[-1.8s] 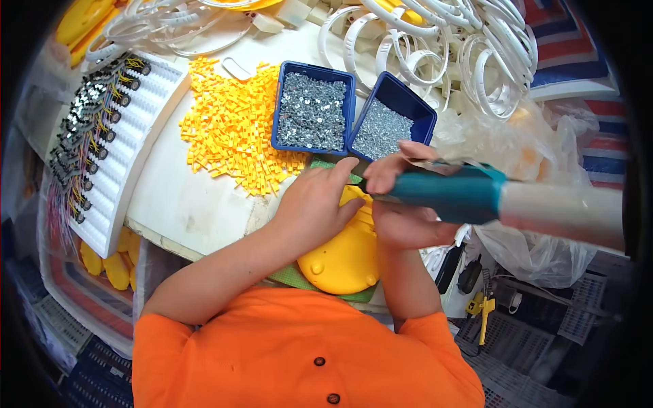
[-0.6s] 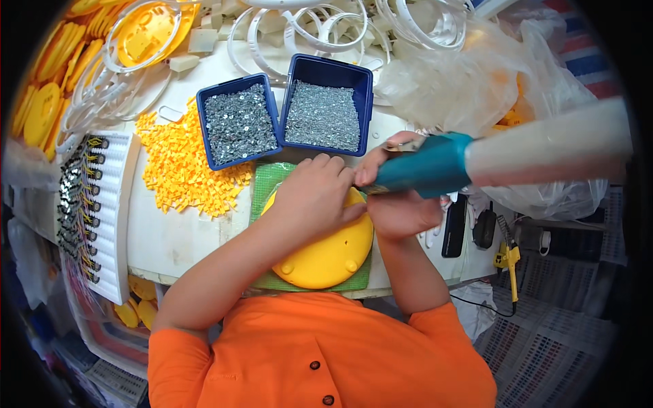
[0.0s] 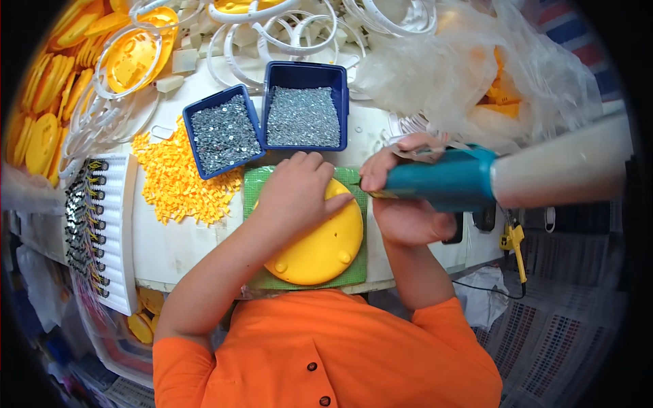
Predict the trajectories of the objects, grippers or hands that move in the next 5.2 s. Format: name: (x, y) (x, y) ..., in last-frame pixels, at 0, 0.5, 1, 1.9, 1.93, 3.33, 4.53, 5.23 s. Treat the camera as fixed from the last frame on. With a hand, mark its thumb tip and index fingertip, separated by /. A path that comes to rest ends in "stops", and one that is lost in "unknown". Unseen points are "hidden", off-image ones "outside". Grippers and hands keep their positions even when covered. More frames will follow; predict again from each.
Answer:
teal electric screwdriver: (439, 181) (423, 210) (445, 253) (414, 289) (419, 294) (410, 103) stops
assembled round yellow toy: (309, 231) (304, 225) (305, 227) (303, 227) (303, 228) (289, 236) (293, 249) (295, 262)
left hand: (339, 197)/(326, 177) (362, 236)/(359, 207) (344, 244)/(346, 218) (329, 262)/(335, 231) (325, 264)/(332, 230) (269, 249)/(263, 205) (263, 247)/(261, 209) (277, 305)/(294, 307)
right hand: (450, 212)/(398, 140) (436, 241)/(399, 182) (460, 281)/(414, 211) (423, 312)/(377, 244) (426, 314)/(379, 245) (418, 146)/(433, 91) (323, 244)/(328, 206) (316, 274)/(315, 238)

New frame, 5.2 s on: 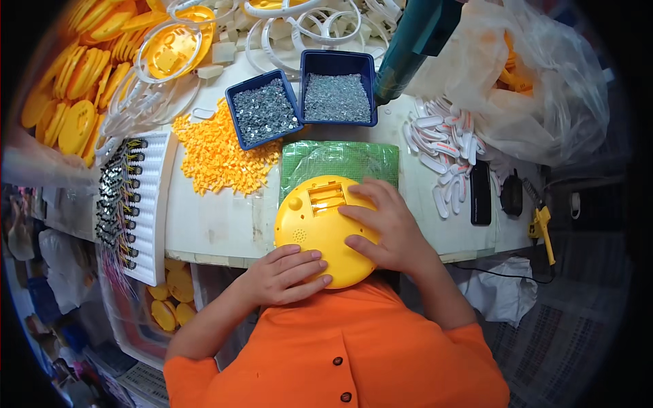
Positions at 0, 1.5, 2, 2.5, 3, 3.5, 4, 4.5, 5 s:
assembled round yellow toy: (329, 232) (196, 306) (196, 306) (188, 318) hidden hidden hidden hidden hidden
left hand: (308, 279)/(326, 280) (192, 314)/(195, 322) (198, 279)/(198, 283) (179, 290)/(177, 294) (128, 305)/(123, 302) (181, 100)/(183, 90) (177, 78)/(172, 71) (220, 47)/(221, 37) (259, 28)/(263, 12)
right hand: (349, 242)/(348, 209) (289, 237)/(278, 227) (303, 227)/(295, 215) (284, 241)/(280, 233) (373, 234)/(372, 228) (397, 211)/(396, 200) (398, 213)/(399, 205) (396, 214)/(398, 206) (391, 213)/(391, 207)

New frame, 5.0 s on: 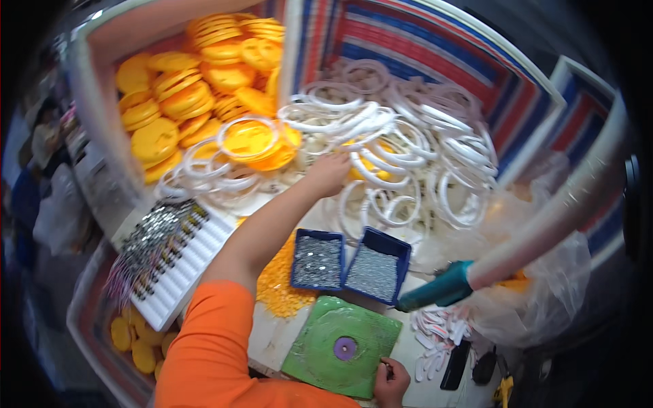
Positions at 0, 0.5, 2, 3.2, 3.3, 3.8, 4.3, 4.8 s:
round yellow toy shell: (250, 140) (250, 140) (235, 139) (346, 352) (349, 352) (336, 352) (343, 343) (339, 352)
left hand: (340, 175)/(349, 162) (203, 165)/(203, 159) (198, 120)/(212, 115) (311, 385)/(314, 380) (310, 376)/(316, 369) (311, 324)/(328, 322) (314, 386)/(327, 380) (304, 211)/(305, 199)
right hand: (378, 366)/(380, 361) (389, 367)/(392, 360) (387, 363)/(389, 356) (396, 364)/(397, 355) (388, 359)/(389, 350) (381, 353)/(387, 341) (380, 347)/(385, 334) (360, 347)/(361, 334)

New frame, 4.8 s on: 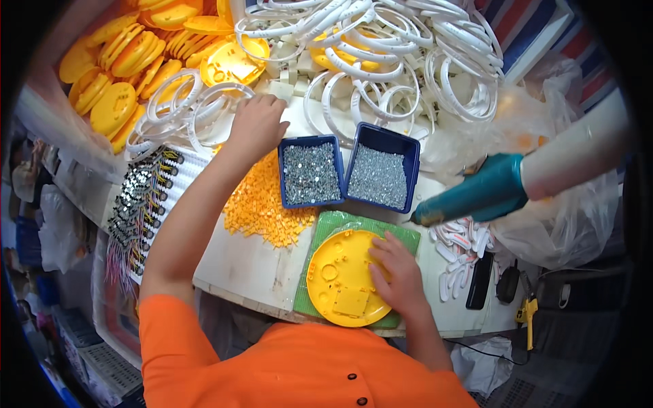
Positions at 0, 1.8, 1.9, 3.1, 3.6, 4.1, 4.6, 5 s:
left hand: (283, 122)/(282, 108) (347, 290)/(361, 252) (346, 290)/(360, 252) (360, 175)/(359, 167) (356, 241)/(358, 235) (338, 268)/(341, 261) (337, 261)/(339, 256) (337, 257)/(341, 250)
right hand: (375, 268)/(373, 252) (359, 283)/(363, 278) (359, 283)/(362, 278) (392, 189)/(395, 188) (404, 205)/(404, 197) (364, 258)/(364, 253) (385, 248)/(382, 239) (394, 202)/(395, 193)

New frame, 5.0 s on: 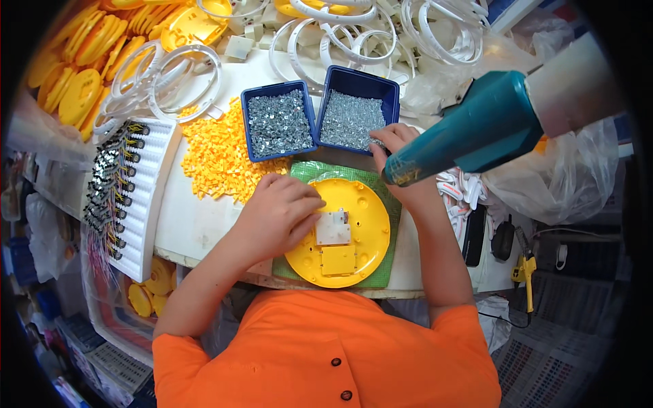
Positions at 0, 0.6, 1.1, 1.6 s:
left hand: (313, 213)/(316, 205) (335, 128)/(333, 122) (313, 239)/(318, 232) (313, 251)/(321, 237)
right hand: (372, 149)/(372, 139) (372, 132)/(375, 130) (376, 215)/(380, 211) (357, 239)/(359, 234)

